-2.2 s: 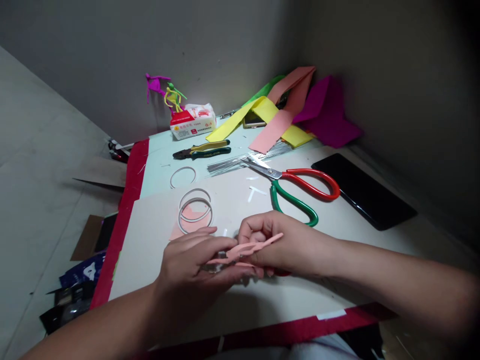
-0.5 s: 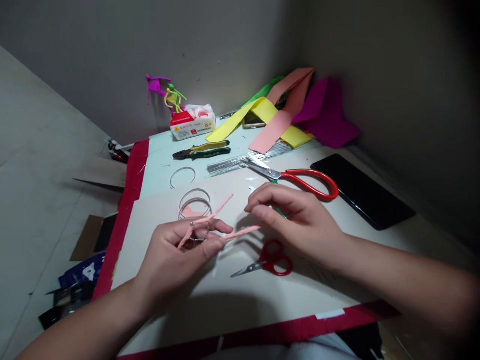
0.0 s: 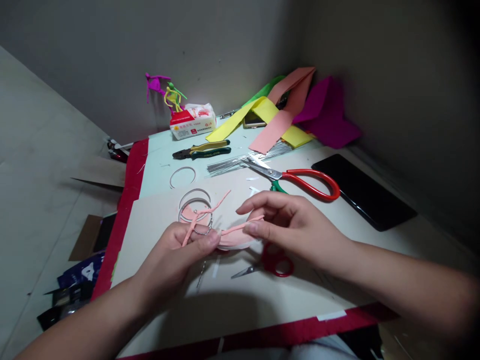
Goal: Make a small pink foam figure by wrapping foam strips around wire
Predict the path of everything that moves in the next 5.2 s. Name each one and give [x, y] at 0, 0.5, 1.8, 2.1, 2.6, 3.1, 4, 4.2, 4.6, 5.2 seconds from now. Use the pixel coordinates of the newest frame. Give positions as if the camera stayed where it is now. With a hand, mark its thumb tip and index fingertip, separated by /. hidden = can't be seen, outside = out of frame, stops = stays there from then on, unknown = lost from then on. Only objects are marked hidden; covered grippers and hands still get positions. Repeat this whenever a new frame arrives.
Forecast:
pink foam and wire figure: [208, 232] [209, 226] [210, 232] [209, 229] [213, 229] [220, 235] [228, 246] [231, 246] [230, 246] [230, 250]
white tape backing strip: [234, 247] [231, 245] [234, 244] [237, 239] [225, 245] [229, 251] [231, 258] hidden hidden hidden
left hand: [225, 235]/[242, 237] [224, 228]/[239, 226] [227, 230]/[239, 228] [223, 225]/[235, 220] [224, 224]/[237, 225] [230, 226]/[234, 249] [236, 232]/[241, 269] [236, 233]/[250, 272] [248, 257]/[253, 272] [244, 258]/[242, 288]
right hand: [245, 227]/[241, 221] [238, 233]/[251, 242] [249, 221]/[247, 227] [251, 215]/[253, 226] [244, 237]/[230, 223] [245, 249]/[233, 240] [244, 253]/[232, 255] [239, 251]/[236, 256] [239, 244]/[237, 252] [228, 250]/[239, 247]

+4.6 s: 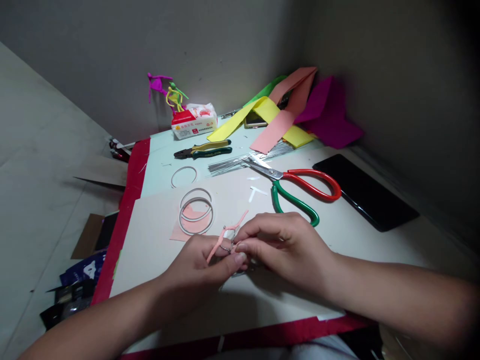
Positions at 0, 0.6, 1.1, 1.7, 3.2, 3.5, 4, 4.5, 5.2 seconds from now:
pink foam and wire figure: [231, 245] [231, 250] [236, 260] [245, 274] [217, 240] [215, 235] [214, 230] [221, 240] [224, 246]
white tape backing strip: hidden hidden hidden hidden hidden [245, 238] [232, 238] [236, 244] [239, 250]
left hand: [248, 256]/[253, 271] [245, 257]/[242, 287] [239, 261]/[236, 266] [228, 257]/[251, 259] [231, 242]/[235, 242] [231, 240]/[229, 247] [229, 233]/[231, 237] [231, 242]/[235, 251] [234, 257]/[228, 273]
right hand: [239, 244]/[238, 251] [229, 250]/[239, 247] [237, 260]/[239, 254] [238, 257]/[237, 248] [251, 236]/[241, 240] [243, 227]/[245, 237] [245, 238]/[236, 224] [245, 237]/[239, 242] [244, 251]/[236, 242]

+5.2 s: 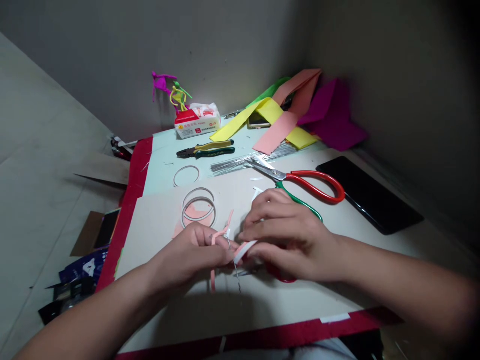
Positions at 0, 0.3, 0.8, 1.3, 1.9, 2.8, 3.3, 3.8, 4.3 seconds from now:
pink foam and wire figure: [229, 246] [231, 245] [232, 245] [232, 244] [231, 244] [220, 237] [233, 239] [235, 245] [234, 247]
white tape backing strip: [245, 250] [238, 257] hidden hidden hidden [271, 174] [276, 175] stops
left hand: [239, 257]/[233, 273] [237, 259]/[224, 271] [239, 252]/[221, 273] [242, 251]/[224, 271] [243, 252]/[220, 273] [230, 241]/[224, 253] [242, 243]/[231, 265] [249, 265]/[246, 273] [248, 268]/[242, 280]
right hand: [250, 251]/[241, 242] [256, 252]/[242, 254] [245, 251]/[240, 255] [249, 245]/[242, 254] [251, 245]/[244, 253] [282, 179]/[278, 174] [254, 240]/[246, 244] [252, 247]/[250, 252] [253, 252]/[251, 256]

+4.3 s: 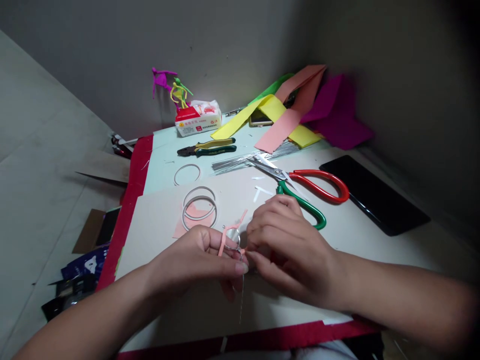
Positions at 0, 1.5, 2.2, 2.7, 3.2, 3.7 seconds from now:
left hand: [251, 270]/[245, 282] [246, 278]/[247, 286] [249, 274]/[228, 291] [245, 265]/[221, 275] [244, 267]/[223, 267] [246, 258]/[247, 281]
right hand: [256, 253]/[253, 257] [258, 255]/[247, 260] [265, 268]/[246, 262] [253, 257]/[248, 254] [250, 255]/[249, 259] [247, 248]/[248, 260]

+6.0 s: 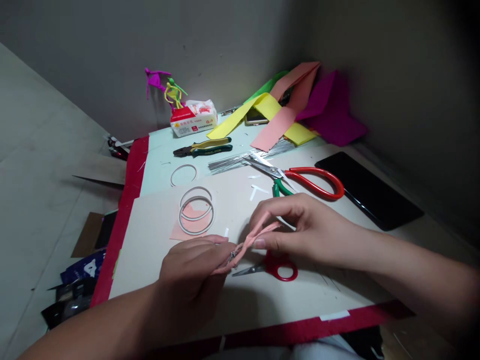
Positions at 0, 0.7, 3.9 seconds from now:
pink foam and wire figure: [240, 253] [221, 234] [246, 262]
left hand: [231, 262]/[249, 262] [223, 238]/[229, 259] [235, 269]/[261, 255]
right hand: [250, 243]/[251, 243] [254, 223]/[253, 210] [260, 246]/[260, 253]

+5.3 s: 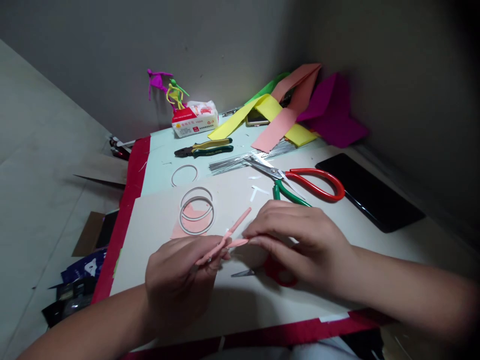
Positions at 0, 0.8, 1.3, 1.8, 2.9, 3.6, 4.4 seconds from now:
pink foam and wire figure: [224, 246] [215, 226] [213, 232] [212, 224] [231, 232] [217, 235] [212, 225]
right hand: [257, 236]/[245, 243] [263, 243]/[248, 243] [252, 219]/[256, 234] [258, 220]/[248, 213] [247, 233]/[247, 251] [251, 225]/[249, 233] [249, 232]/[255, 244]

